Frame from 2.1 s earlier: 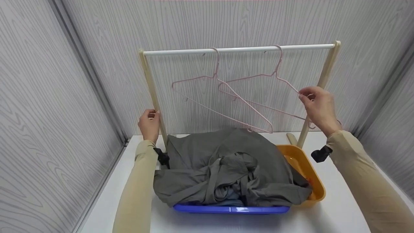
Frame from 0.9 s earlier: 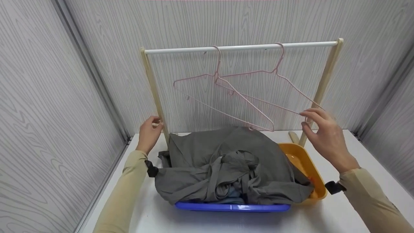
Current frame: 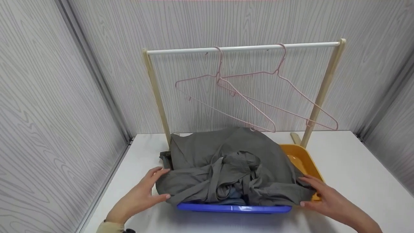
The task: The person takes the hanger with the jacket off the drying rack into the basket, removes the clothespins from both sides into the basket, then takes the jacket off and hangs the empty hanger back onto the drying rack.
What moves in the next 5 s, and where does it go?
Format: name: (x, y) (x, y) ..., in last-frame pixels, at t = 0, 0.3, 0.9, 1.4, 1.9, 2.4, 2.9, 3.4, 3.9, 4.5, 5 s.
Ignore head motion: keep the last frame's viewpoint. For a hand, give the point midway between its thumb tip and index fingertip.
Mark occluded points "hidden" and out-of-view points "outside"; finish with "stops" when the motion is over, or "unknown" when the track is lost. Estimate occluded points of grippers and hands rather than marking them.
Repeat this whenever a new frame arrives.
left hand: (168, 178) (173, 190) (170, 189) (169, 164) (202, 169) (231, 185) (235, 196) (223, 176) (166, 163) (177, 165) (181, 166)
right hand: (296, 186) (295, 185) (286, 179) (290, 166) (266, 168) (244, 180) (237, 189) (249, 176) (282, 155) (273, 155) (279, 163)

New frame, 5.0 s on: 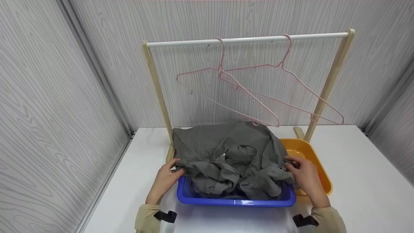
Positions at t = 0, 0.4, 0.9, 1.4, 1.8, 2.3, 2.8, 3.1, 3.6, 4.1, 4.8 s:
left hand: (183, 161) (180, 161) (175, 157) (197, 163) (213, 180) (206, 163) (189, 157) (183, 152) (184, 138) (189, 136) (188, 137)
right hand: (282, 158) (285, 156) (286, 148) (272, 154) (264, 163) (264, 163) (277, 154) (276, 152) (274, 140) (270, 137) (258, 134)

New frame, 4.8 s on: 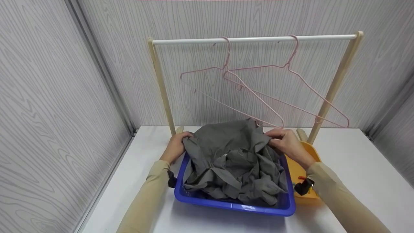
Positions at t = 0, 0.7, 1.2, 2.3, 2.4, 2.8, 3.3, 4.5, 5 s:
left hand: (191, 136) (187, 138) (184, 136) (205, 167) (210, 171) (220, 186) (209, 190) (182, 142) (199, 135)
right hand: (261, 135) (271, 162) (273, 167) (265, 184) (264, 186) (258, 189) (262, 186) (264, 147) (254, 134)

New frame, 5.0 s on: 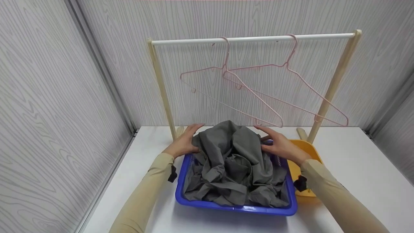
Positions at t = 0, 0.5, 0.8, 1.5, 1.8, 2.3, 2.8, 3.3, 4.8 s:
left hand: (199, 135) (206, 138) (205, 140) (200, 135) (200, 135) (201, 144) (201, 144) (200, 149) (189, 154)
right hand: (254, 133) (249, 141) (248, 146) (255, 141) (260, 140) (268, 146) (270, 153) (270, 153) (267, 154)

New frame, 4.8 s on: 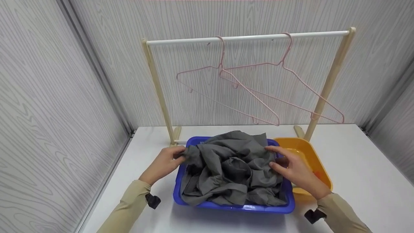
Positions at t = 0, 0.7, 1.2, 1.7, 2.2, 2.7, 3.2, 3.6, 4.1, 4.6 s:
left hand: (186, 154) (209, 147) (219, 157) (217, 166) (219, 174) (220, 175) (215, 167) (203, 142) (213, 125) (228, 127)
right hand: (264, 153) (254, 156) (242, 150) unknown

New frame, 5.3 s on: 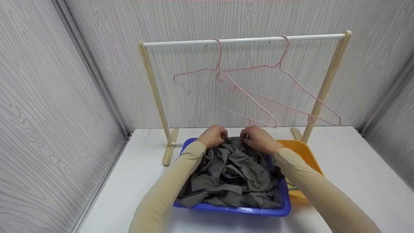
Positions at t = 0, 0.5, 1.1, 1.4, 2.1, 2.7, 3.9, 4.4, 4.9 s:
left hand: (222, 137) (219, 140) (224, 147) (226, 152) (214, 146) (196, 142) (199, 152) (212, 178) (218, 175)
right hand: (239, 137) (239, 145) (240, 148) (240, 158) (256, 141) (258, 138) (237, 164) (234, 175) unknown

